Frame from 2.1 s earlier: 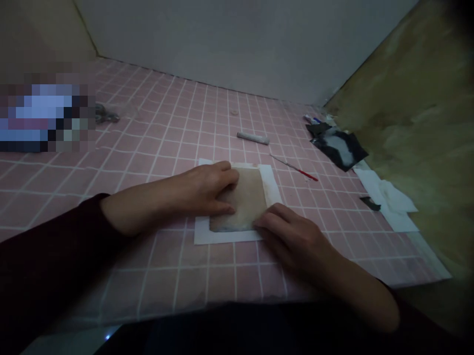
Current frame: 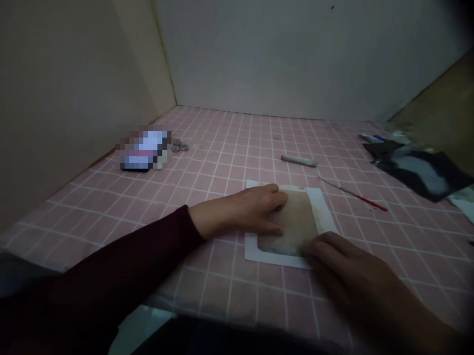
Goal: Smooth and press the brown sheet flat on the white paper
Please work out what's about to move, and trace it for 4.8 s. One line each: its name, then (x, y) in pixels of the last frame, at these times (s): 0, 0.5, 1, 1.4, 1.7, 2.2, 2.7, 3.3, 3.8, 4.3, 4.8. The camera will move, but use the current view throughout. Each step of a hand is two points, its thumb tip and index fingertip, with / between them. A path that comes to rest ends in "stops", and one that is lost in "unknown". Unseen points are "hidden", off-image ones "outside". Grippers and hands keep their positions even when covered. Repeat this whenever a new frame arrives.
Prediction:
right hand: (317, 263)/(306, 263) (315, 259)/(302, 259) (326, 258)/(310, 257) (327, 258)/(317, 262) (322, 262)/(310, 265) (322, 262)/(315, 263) (318, 262)/(304, 261) (320, 261)/(311, 261) (325, 260)/(312, 256) (324, 262)/(307, 257) (316, 261)/(298, 259)

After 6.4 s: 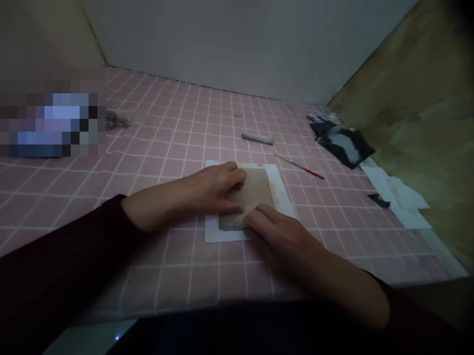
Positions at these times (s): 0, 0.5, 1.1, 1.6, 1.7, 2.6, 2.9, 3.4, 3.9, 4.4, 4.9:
right hand: (265, 234)/(255, 237) (274, 229)/(264, 235) (270, 230)/(263, 236) (266, 234)/(257, 239) (277, 232)/(266, 234) (276, 228)/(265, 230) (275, 232)/(261, 232) (273, 229)/(265, 234) (260, 233)/(251, 241) (263, 233)/(256, 237) (273, 229)/(260, 231)

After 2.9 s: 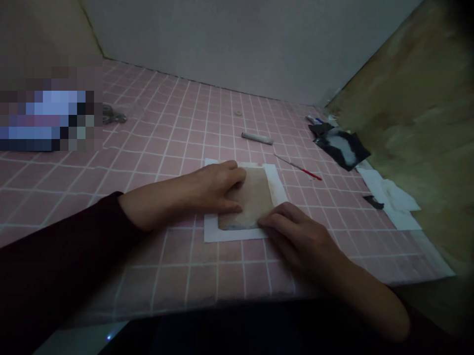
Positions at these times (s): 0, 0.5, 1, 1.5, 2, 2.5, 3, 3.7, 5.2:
right hand: (273, 230)/(259, 230) (271, 228)/(263, 232) (258, 232)/(249, 240) (261, 231)/(254, 236) (271, 228)/(258, 229) (267, 232)/(255, 234) (257, 234)/(245, 236) (264, 231)/(251, 231) (265, 227)/(260, 227)

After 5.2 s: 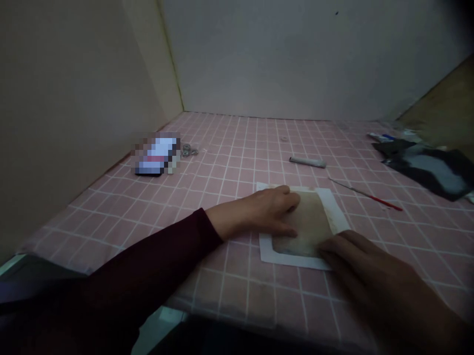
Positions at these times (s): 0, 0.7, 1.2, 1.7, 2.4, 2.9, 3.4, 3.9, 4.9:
left hand: (298, 236)/(291, 217) (295, 233)/(290, 216) (294, 230)/(290, 214) (294, 228)/(291, 213) (292, 228)/(289, 215) (294, 228)/(289, 214) (295, 231)/(289, 215) (294, 229)/(289, 216) (293, 226)/(290, 214)
right hand: (326, 258)/(318, 257) (323, 250)/(316, 257) (318, 257)/(309, 262) (311, 260)/(295, 263) (306, 256)/(294, 259) (307, 259)/(302, 270) (319, 260)/(306, 261) (311, 254)/(304, 259) (304, 256)/(295, 260)

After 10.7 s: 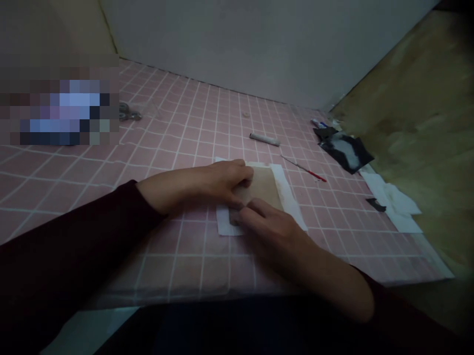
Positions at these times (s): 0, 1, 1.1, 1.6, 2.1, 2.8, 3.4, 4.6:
right hand: (252, 223)/(243, 229) (253, 226)/(244, 228) (249, 226)/(241, 232) (257, 227)/(248, 231) (275, 221)/(269, 226) (272, 224)/(259, 225) (266, 219)/(260, 225) (262, 219)/(256, 221)

